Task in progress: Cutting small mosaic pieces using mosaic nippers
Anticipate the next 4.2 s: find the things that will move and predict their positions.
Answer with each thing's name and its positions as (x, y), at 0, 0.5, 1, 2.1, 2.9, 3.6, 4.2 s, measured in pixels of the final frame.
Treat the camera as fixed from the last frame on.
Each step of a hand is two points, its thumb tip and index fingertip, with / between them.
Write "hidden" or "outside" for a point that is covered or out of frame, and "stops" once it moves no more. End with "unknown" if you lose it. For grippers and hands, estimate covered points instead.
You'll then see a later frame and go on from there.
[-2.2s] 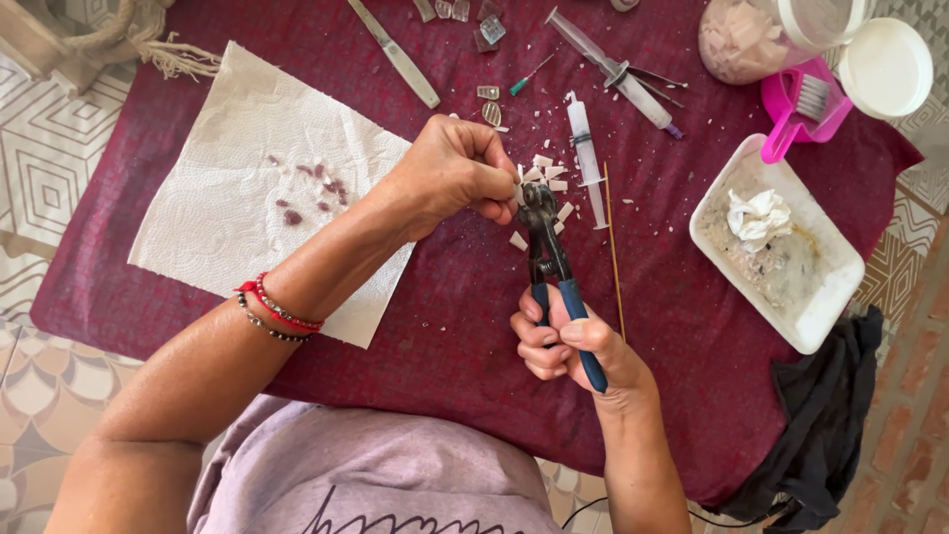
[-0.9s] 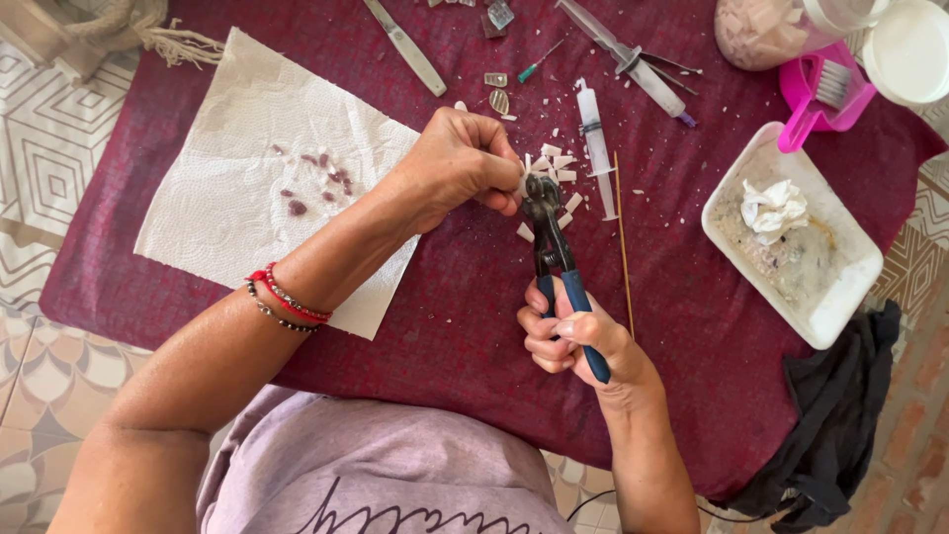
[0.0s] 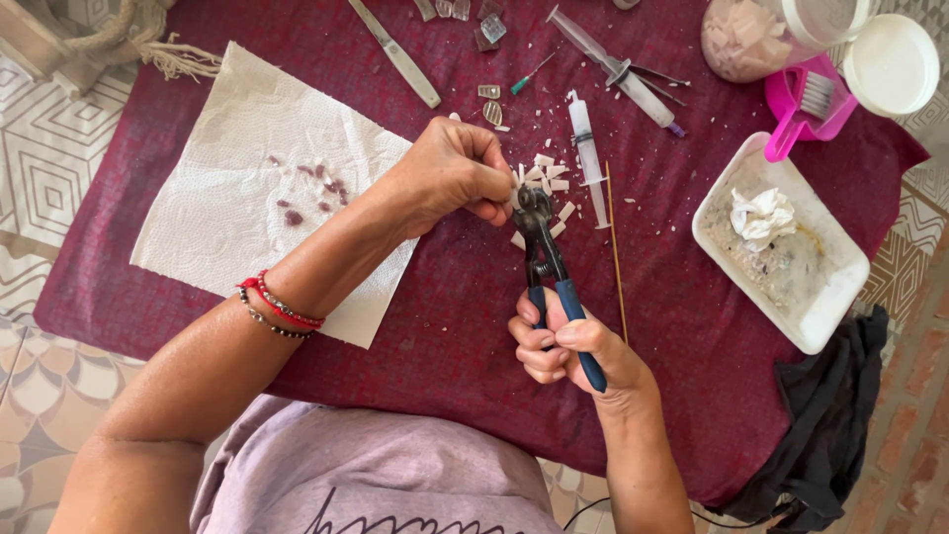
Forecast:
blue-handled mosaic nippers: (547, 264) (547, 263) (551, 264) (565, 257) (568, 256) (605, 255) (604, 254)
small pale pink mosaic piece: (515, 196) (516, 195) (518, 191) (526, 190) (536, 185) hidden hidden
left hand: (510, 195)/(514, 186) (512, 191)/(514, 183) (510, 189)/(512, 181) (520, 194)/(530, 181) (522, 185)/(537, 173) (481, 189)/(485, 188) (442, 124)/(451, 107)
right hand: (557, 339)/(528, 316) (546, 332)/(530, 313) (563, 342)/(524, 314) (570, 322)/(539, 301) (572, 327)/(537, 298) (587, 322)/(562, 287) (589, 320)/(560, 285)

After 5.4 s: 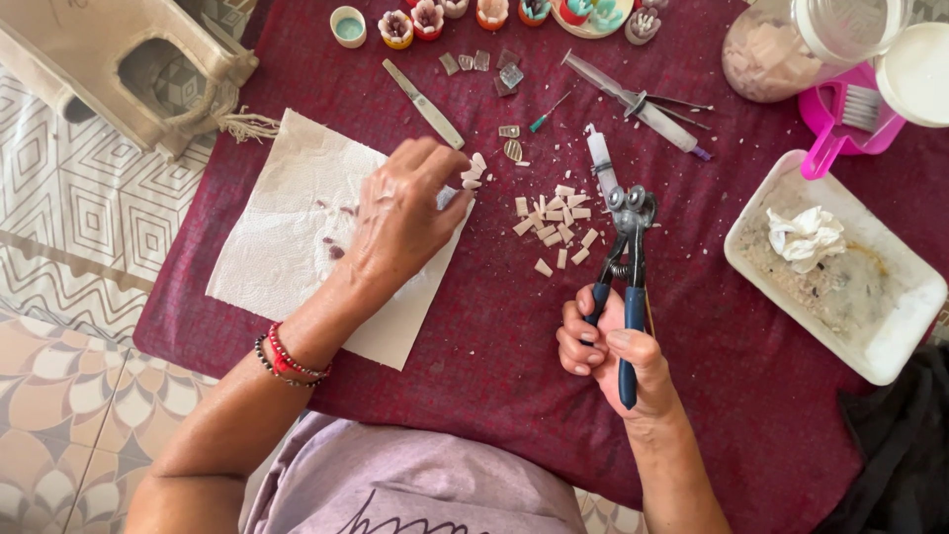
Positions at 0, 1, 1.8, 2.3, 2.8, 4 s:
blue-handled mosaic nippers: (624, 276) (620, 278) (620, 280) (625, 278) (655, 289) (644, 279)
left hand: (464, 187)/(465, 173) (474, 195)/(450, 190) (470, 189)/(452, 191) (458, 183)/(447, 180) (491, 216)/(501, 214) (540, 173)/(566, 131)
right hand: (610, 342)/(582, 308) (608, 346)/(580, 314) (608, 345)/(579, 313) (624, 349)/(581, 312) (620, 383)/(587, 314) (639, 356)/(594, 311)

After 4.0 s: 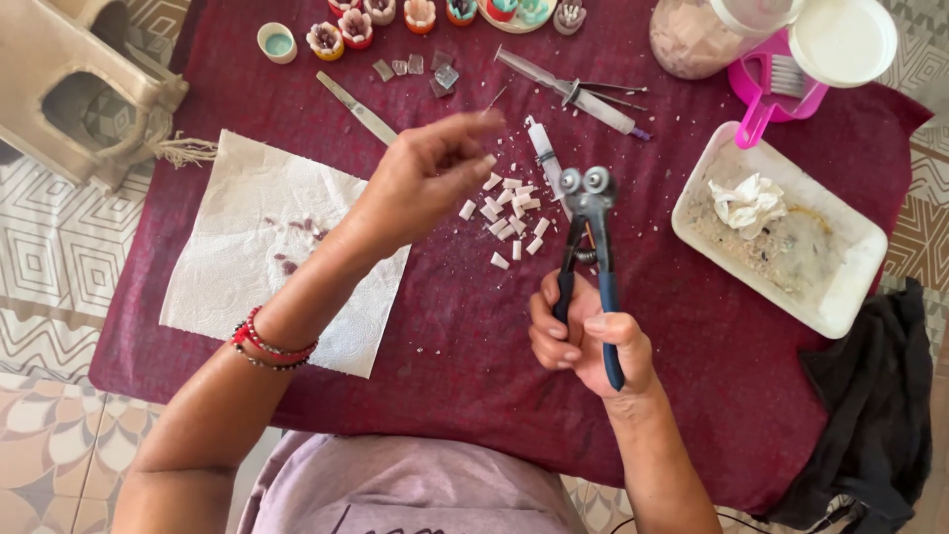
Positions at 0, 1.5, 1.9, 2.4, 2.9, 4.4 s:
blue-handled mosaic nippers: (589, 260) (530, 277) stops
left hand: (479, 167)/(499, 123) (493, 213)/(496, 206) (494, 217)/(499, 210) (493, 217)/(499, 211) (490, 216)/(497, 208) (488, 214)/(493, 204)
right hand: (590, 335)/(547, 296) (539, 348)/(497, 318) (541, 340)/(508, 319) (535, 347)/(504, 323) (531, 342)/(509, 324) (541, 352)/(503, 322)

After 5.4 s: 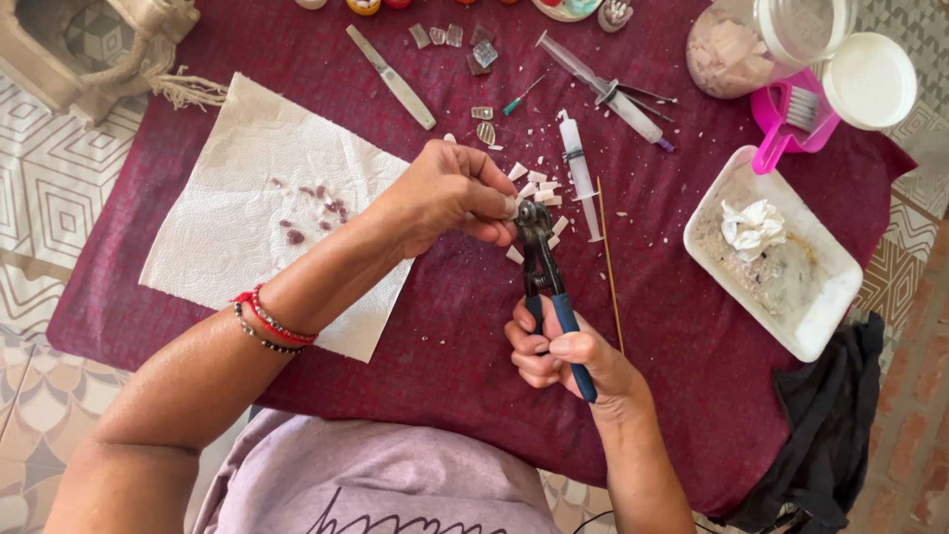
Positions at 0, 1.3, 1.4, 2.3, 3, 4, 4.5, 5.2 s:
blue-handled mosaic nippers: (546, 282) (577, 272) (575, 270) (555, 280) stops
small pale pink mosaic piece: (516, 208) (509, 176) (517, 183) (524, 208) stops
left hand: (509, 212)/(515, 197) (511, 182)/(522, 171) (517, 187)/(528, 184) (526, 219)/(525, 203) (520, 219)/(521, 204) stops
right hand: (550, 352)/(522, 325) (580, 342)/(539, 305) (577, 339)/(537, 302) (556, 351)/(520, 317) (548, 348)/(529, 321) (565, 344)/(532, 321) (570, 358)/(520, 323) (562, 352)/(525, 322)

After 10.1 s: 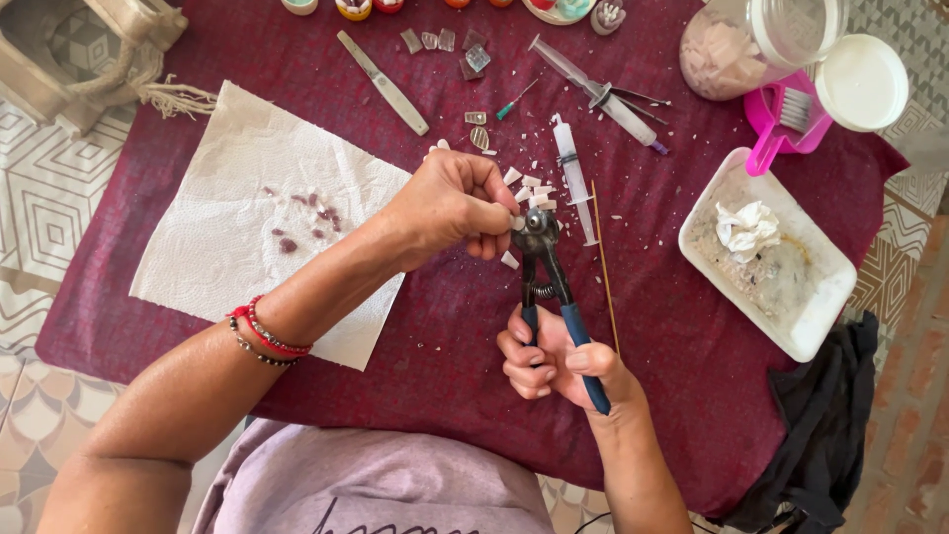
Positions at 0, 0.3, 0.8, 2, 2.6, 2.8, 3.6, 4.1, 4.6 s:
blue-handled mosaic nippers: (549, 292) (548, 293) (554, 286) (558, 284) (563, 278) (562, 280) (549, 289) stops
left hand: (508, 223)/(517, 211) (508, 222)/(515, 214) (517, 218)/(522, 205) (530, 221)/(534, 204) (528, 211)/(526, 198) (524, 215)/(528, 204) (521, 227)/(523, 207) stops
right hand: (569, 370)/(519, 336) (562, 371)/(522, 338) (580, 362)/(526, 330) (564, 356)/(520, 320) (569, 349)/(526, 312) (566, 351)/(522, 314) (562, 363)/(517, 325) (559, 361)/(521, 328) (545, 362)/(517, 329)

